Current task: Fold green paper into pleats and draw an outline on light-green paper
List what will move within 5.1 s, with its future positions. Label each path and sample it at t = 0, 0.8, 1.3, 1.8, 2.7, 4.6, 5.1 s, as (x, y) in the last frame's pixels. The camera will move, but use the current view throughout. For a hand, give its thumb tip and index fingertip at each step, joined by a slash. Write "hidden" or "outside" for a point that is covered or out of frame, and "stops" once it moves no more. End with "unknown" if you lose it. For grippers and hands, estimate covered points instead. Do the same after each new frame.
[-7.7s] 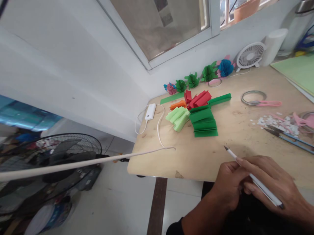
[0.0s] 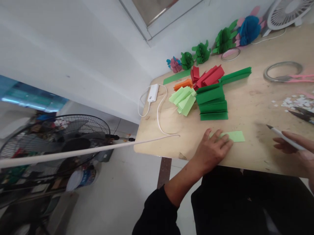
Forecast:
white pen: (289, 140) (269, 144) (286, 159) (265, 154) (278, 152) (267, 147) (265, 149)
folded light-green paper strip: (231, 137) (232, 140) (233, 139) (244, 151) (246, 150) (244, 149) (243, 150)
left hand: (223, 147)/(230, 143) (232, 155)/(237, 146) (229, 147)/(225, 135) (243, 159)/(237, 140) (246, 160)/(244, 143) (242, 171)/(248, 150) (240, 171)/(246, 150)
right hand: (296, 153)/(283, 134) (256, 146)/(248, 132) (270, 160)/(264, 142) (253, 155)/(248, 140) (255, 145)/(256, 140) (255, 154)/(246, 140) (247, 150)/(245, 142)

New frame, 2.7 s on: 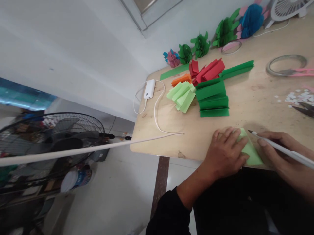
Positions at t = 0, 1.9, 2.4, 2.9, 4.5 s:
white pen: (285, 149) (272, 144) (271, 147) (272, 143) (268, 143)
left hand: (249, 157)/(247, 140) (245, 169)/(251, 147) (243, 169)/(248, 147) (241, 168)/(247, 148) unknown
right hand: (261, 142)/(260, 137) (259, 152)/(249, 137) (252, 148)/(249, 139) (254, 141)/(251, 136) (251, 143)/(251, 134)

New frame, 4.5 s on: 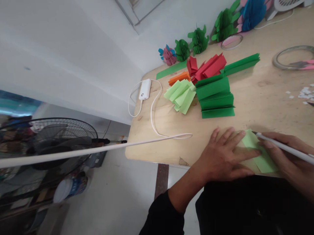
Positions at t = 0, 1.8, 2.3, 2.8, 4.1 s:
right hand: (268, 149)/(264, 137) (264, 144)/(262, 134) (263, 143)/(262, 134) unknown

